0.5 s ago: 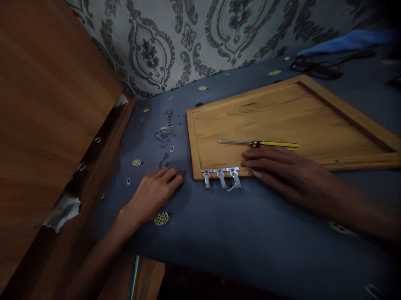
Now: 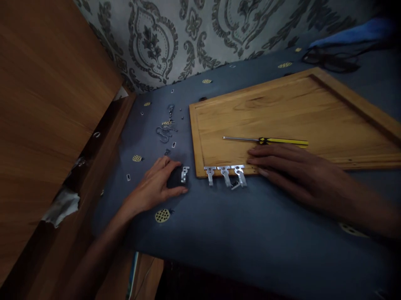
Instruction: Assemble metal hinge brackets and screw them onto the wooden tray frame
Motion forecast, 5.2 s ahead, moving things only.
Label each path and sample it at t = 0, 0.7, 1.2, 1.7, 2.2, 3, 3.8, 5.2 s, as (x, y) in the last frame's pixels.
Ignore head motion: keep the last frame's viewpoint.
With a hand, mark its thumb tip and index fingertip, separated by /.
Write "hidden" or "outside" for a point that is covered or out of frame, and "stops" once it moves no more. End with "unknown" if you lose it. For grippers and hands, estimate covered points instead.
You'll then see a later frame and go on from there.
silver metal hook bracket: (185, 174) (186, 174) (185, 175) (193, 188) (263, 227) (261, 225) (267, 175) (259, 175)
left hand: (186, 187)/(183, 168) (190, 185)/(183, 171) (191, 186)/(184, 170) (197, 200)/(190, 184) (259, 251)/(251, 183) (254, 241)/(259, 211) (265, 188)/(261, 172) (263, 188)/(256, 172)
right hand: (264, 169)/(247, 164) (264, 169)/(247, 164) (267, 167)/(252, 162) (227, 218)/(216, 214) (255, 245)/(259, 241) (256, 233)/(260, 235) (298, 191)/(283, 185) (275, 186)/(253, 174)

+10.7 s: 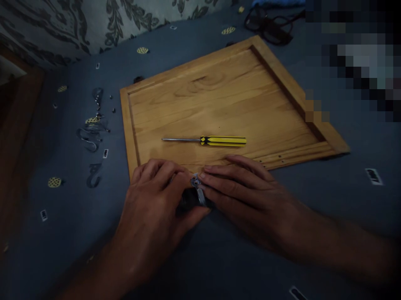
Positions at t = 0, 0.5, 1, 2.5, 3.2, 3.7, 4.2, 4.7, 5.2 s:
left hand: (204, 199)/(194, 189) (203, 198)/(195, 189) (204, 198)/(195, 188) (202, 200)/(194, 187) (200, 203)/(192, 182) (198, 208)/(189, 185) (198, 209)/(191, 185) (199, 208)/(191, 185) (124, 153)/(133, 148)
right hand: (217, 203)/(195, 190) (219, 202)/(198, 192) (216, 202)/(200, 199) (216, 204)/(199, 199) (218, 204)/(200, 200) (217, 209)/(202, 201) (217, 205)/(200, 200) (217, 203)/(201, 201) (217, 205)/(195, 198)

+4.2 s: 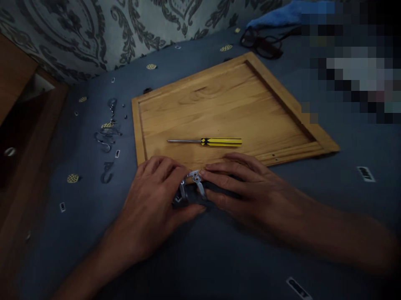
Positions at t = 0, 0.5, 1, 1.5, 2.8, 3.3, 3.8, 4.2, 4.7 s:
small metal screw: hidden hidden hidden hidden (142, 148) (194, 167) (194, 168) stops
left hand: (200, 202)/(194, 180) (200, 202)/(193, 180) (136, 151)/(143, 147) (102, 144)/(111, 139) (139, 147)/(140, 151) (194, 167)/(195, 169) (193, 168)/(194, 173) (197, 174)/(193, 167) (211, 200)/(196, 177)

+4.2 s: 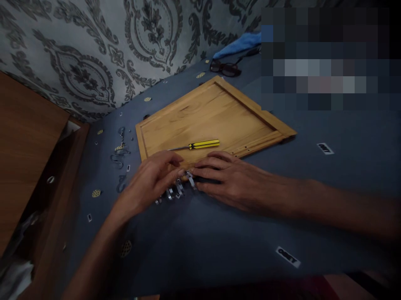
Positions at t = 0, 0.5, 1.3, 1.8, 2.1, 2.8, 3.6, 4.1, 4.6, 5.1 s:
yellow and black screwdriver: (192, 146) (192, 146) (192, 146) (192, 146) (192, 148) (189, 137) (194, 152) (191, 153) (170, 159) (180, 157)
left hand: (185, 171)/(183, 166) (203, 191)/(189, 176) (201, 191)/(190, 177) (201, 190)/(190, 178) (201, 191)/(187, 180) stops
right hand: (201, 189)/(193, 188) (202, 190)/(195, 190) (204, 177)/(183, 175) (205, 173)/(184, 173) (204, 156)/(193, 151) (173, 132)/(188, 124) (180, 147)/(192, 146) (176, 152)/(189, 149) (146, 168)/(168, 157) (155, 157)/(185, 152)

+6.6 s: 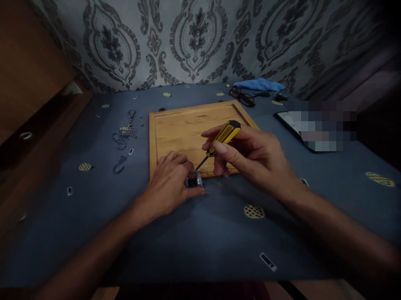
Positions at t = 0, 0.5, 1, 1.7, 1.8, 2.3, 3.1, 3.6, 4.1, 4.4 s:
yellow and black screwdriver: (212, 151) (212, 149) (211, 152) (216, 151) (215, 152) (213, 152) (209, 153) (210, 151) (208, 152) (200, 149)
right hand: (207, 143)/(202, 140) (209, 147)/(209, 142) (205, 154)/(206, 145) (202, 151)/(219, 151) (201, 152)/(218, 152) (203, 150)/(215, 149) (196, 153)/(208, 145) (205, 148)/(206, 116) (195, 148)/(215, 142) (191, 145)/(195, 134)

